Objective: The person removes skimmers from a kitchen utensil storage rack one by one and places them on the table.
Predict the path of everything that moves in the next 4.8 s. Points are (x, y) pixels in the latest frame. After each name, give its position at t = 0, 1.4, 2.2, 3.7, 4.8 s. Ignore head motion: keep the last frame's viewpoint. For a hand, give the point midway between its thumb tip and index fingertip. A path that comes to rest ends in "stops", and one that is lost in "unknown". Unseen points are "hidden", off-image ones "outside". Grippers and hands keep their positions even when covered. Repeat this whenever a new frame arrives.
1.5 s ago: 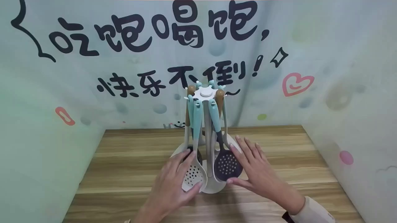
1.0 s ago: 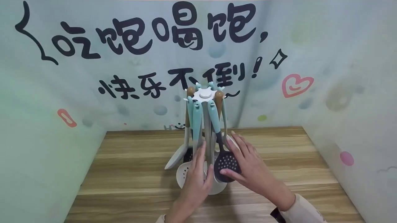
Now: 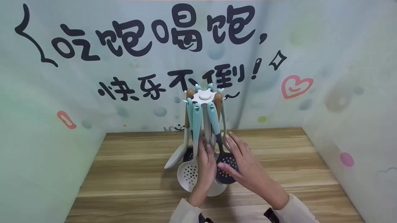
dark skimmer with teal handle: (221, 150) (220, 149) (223, 151) (247, 158) (250, 170)
right hand: (221, 145) (217, 140) (219, 143) (243, 153) (247, 163)

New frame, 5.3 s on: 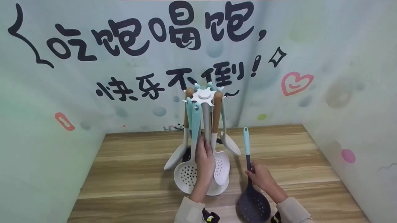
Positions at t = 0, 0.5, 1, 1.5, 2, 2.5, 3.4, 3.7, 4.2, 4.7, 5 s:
dark skimmer with teal handle: (249, 174) (247, 177) (246, 179) (245, 179) (245, 180) (245, 180) (244, 184) stops
right hand: (246, 167) (244, 172) (243, 175) (243, 176) (243, 177) (242, 174) (242, 156) (237, 149) (218, 142) (212, 136) (211, 134)

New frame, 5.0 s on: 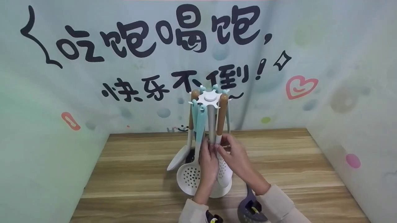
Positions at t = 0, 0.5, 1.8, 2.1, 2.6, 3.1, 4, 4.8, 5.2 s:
white skimmer with wooden handle: (218, 142) (218, 142) (226, 144) (233, 148) (248, 150) (266, 151) (277, 164) (275, 172) (273, 174)
right hand: (216, 136) (216, 136) (223, 139) (229, 143) (246, 145) (263, 144) (274, 152) (272, 163) (271, 164)

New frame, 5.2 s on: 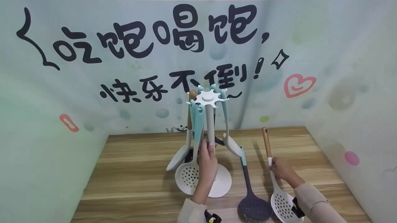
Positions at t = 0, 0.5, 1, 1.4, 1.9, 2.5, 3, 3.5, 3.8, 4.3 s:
white skimmer with wooden handle: (272, 173) (268, 174) (266, 175) (266, 176) stops
right hand: (270, 163) (266, 164) (262, 165) (262, 168) (264, 169) (262, 171) (260, 163) (251, 142) (237, 134) (226, 124)

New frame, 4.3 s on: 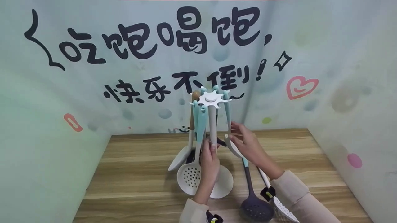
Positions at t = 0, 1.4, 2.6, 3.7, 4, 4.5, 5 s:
white skimmer with teal handle: (230, 130) (235, 128) (269, 140) (290, 167) (291, 172) (288, 174) (284, 176)
right hand: (229, 125) (231, 125) (265, 134) (285, 161) (288, 167) (285, 171) (284, 173)

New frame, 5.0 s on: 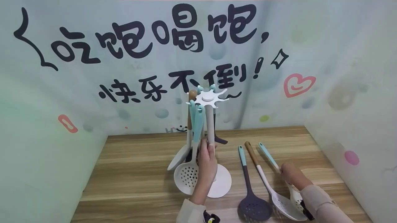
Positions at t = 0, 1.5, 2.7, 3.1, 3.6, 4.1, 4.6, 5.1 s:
right hand: (282, 171) (276, 164) (228, 117) (217, 101) (211, 106) (213, 108) (213, 107) (215, 104)

